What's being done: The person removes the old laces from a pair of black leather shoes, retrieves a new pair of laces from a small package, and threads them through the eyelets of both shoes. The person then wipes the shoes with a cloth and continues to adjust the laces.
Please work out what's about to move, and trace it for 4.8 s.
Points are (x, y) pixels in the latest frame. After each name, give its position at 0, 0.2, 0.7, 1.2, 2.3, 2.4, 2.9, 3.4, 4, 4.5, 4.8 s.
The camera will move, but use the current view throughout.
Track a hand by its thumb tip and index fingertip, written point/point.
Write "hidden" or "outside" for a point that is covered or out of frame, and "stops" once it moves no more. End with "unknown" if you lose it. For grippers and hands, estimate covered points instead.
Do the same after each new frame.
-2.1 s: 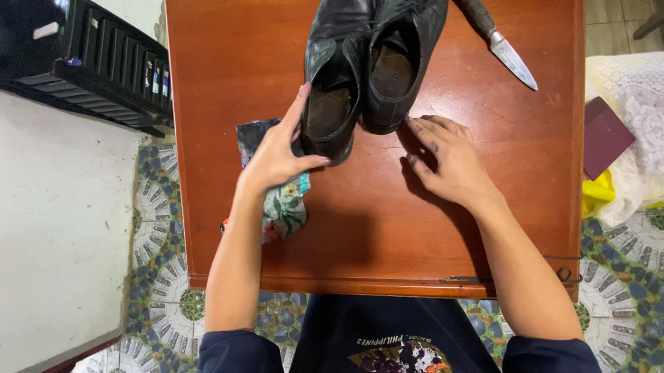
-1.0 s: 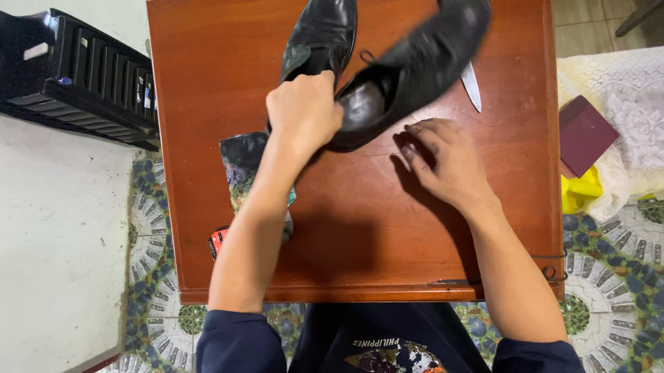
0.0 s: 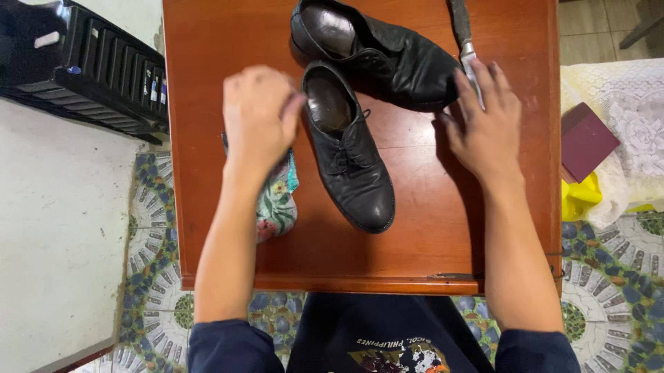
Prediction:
black leather shoe with lace: (349, 147) (349, 147) (340, 127) hidden hidden hidden (377, 63) stops
black leather shoe without lace: (379, 56) (376, 56) (410, 91) hidden hidden hidden (451, 30) stops
loose black shoelace: (472, 276) (472, 276) (472, 276) (472, 276) (472, 276) (472, 276) (496, 186) outside outside outside outside
left hand: (302, 97)/(292, 93) (340, 149)/(328, 144) (334, 172)/(329, 146) (324, 305)/(331, 304) outside/(408, 358) outside/(404, 353) (417, 325)/(413, 308) outside outside outside outside
right hand: (448, 118)/(459, 78) (431, 118)/(430, 80) (426, 157)/(421, 146) (337, 246)/(355, 243) (401, 340)/(381, 340) (433, 245)/(430, 239) (501, 157)/(511, 152) outside/(417, 371) outside outside outside

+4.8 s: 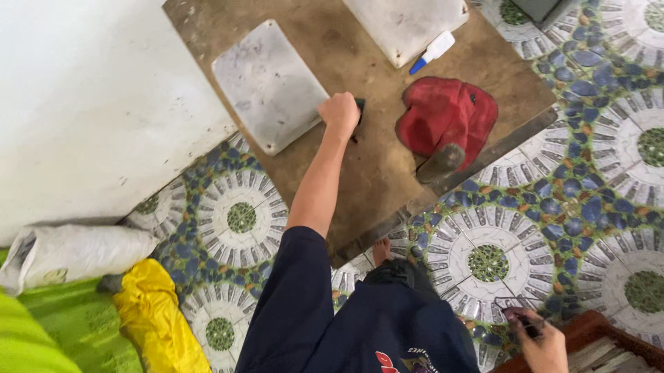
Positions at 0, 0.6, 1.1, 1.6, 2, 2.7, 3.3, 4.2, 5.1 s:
loose black shoelace: (514, 309) (557, 326) outside outside outside outside stops
black and orange shoe polish sachet: (356, 110) (384, 123) outside outside outside outside outside outside outside
left hand: (351, 106)/(348, 106) (377, 120)/(375, 121) outside outside outside outside outside outside outside
right hand: (504, 308)/(503, 301) (537, 315)/(541, 295) outside outside outside outside outside outside outside

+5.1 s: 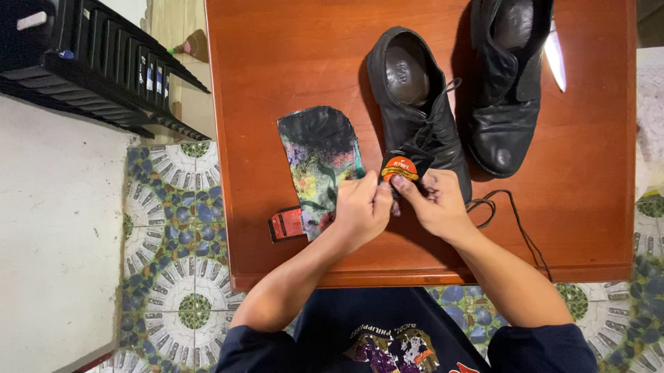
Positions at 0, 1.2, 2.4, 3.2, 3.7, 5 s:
black and orange shoe polish sachet: (399, 172) (398, 187) (395, 191) (397, 197) (402, 192) (396, 224)
left hand: (388, 182)/(378, 195) (391, 198)/(390, 194) (383, 195)/(385, 190) (391, 197)/(391, 199) (389, 194)/(393, 187) (389, 216)/(387, 215)
right hand: (397, 182)/(405, 197) (400, 188)/(397, 186) (399, 197)/(401, 182) (405, 200)/(405, 193) (400, 202)/(402, 188) (401, 217)/(402, 215)

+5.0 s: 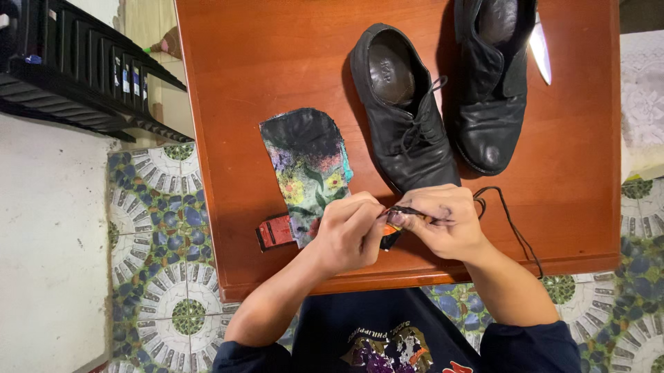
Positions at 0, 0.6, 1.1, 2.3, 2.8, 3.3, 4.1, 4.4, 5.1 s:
black and orange shoe polish sachet: (390, 223) (393, 203) (391, 219) (392, 207) (397, 211) (398, 219) stops
left hand: (383, 215)/(381, 214) (382, 208)/(382, 198) (382, 219)/(384, 211) (383, 207)/(381, 206) (384, 213)/(384, 206) (382, 213)/(383, 209) (380, 222)/(384, 213) stops
right hand: (394, 216)/(396, 213) (403, 206)/(401, 193) (397, 220)/(401, 210) (399, 214)/(399, 197) (400, 215)/(404, 205) (399, 222)/(410, 202) (398, 222)/(405, 207) stops

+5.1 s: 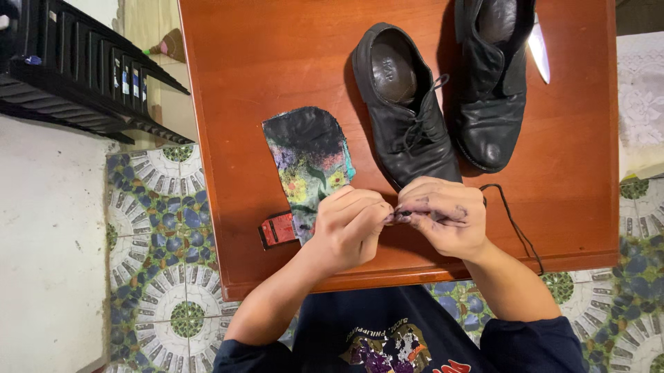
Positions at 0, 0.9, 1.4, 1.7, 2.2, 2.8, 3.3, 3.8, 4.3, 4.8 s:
loose black shoelace: (504, 203) (504, 203) (504, 203) (504, 203) (504, 203) (504, 203) (553, 200) outside (640, 181) (636, 181)
black and orange shoe polish sachet: (394, 216) (364, 177) (332, 155) (331, 153) (305, 143) (351, 145) stops
left hand: (387, 214)/(387, 212) (349, 175)/(353, 169) (321, 150)/(320, 141) (320, 150)/(318, 141) (307, 138)/(292, 112) (436, 212)/(429, 192) (487, 204)/(514, 179) (563, 180)/(577, 168) (543, 175)/(554, 166) (551, 182)/(565, 180)
right hand: (404, 216)/(406, 207) (427, 189)/(431, 182) (416, 185)/(440, 188) (417, 187)/(440, 167) (462, 185)/(483, 170) (514, 227)/(532, 211) (554, 206)/(567, 189) (584, 178)/(600, 159) (571, 190)/(589, 162) (552, 179)/(570, 166)

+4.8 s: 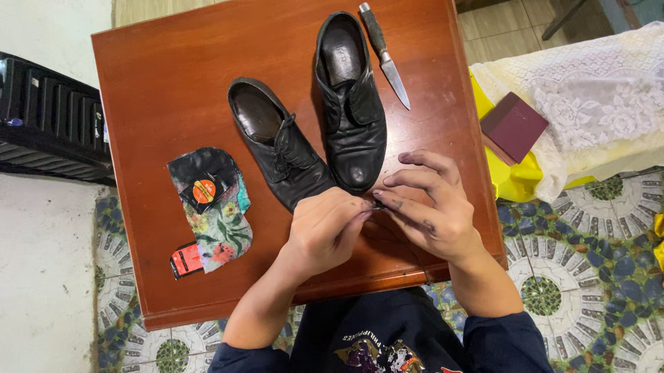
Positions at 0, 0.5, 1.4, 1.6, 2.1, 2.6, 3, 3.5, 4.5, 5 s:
loose black shoelace: (378, 209) (385, 209) (380, 210) (375, 203) (381, 204) (381, 204) (374, 212) (362, 204) (354, 206) (354, 206)
left hand: (364, 208)/(364, 207) (355, 204)/(356, 203) (366, 209)/(362, 207) (359, 208)/(356, 208) (351, 203)/(351, 203) (345, 197)/(346, 196) (359, 209)/(357, 206) (331, 192)/(326, 191) (321, 195)/(320, 194) (303, 190)/(294, 192)
right hand: (380, 203)/(378, 192) (395, 226)/(391, 196) (378, 208)/(376, 199) (376, 202)/(374, 196) (392, 228)/(389, 209) (397, 226)/(406, 210) (374, 224)/(375, 203) (376, 224)/(373, 202) (373, 227)/(363, 191) (367, 228)/(362, 214)

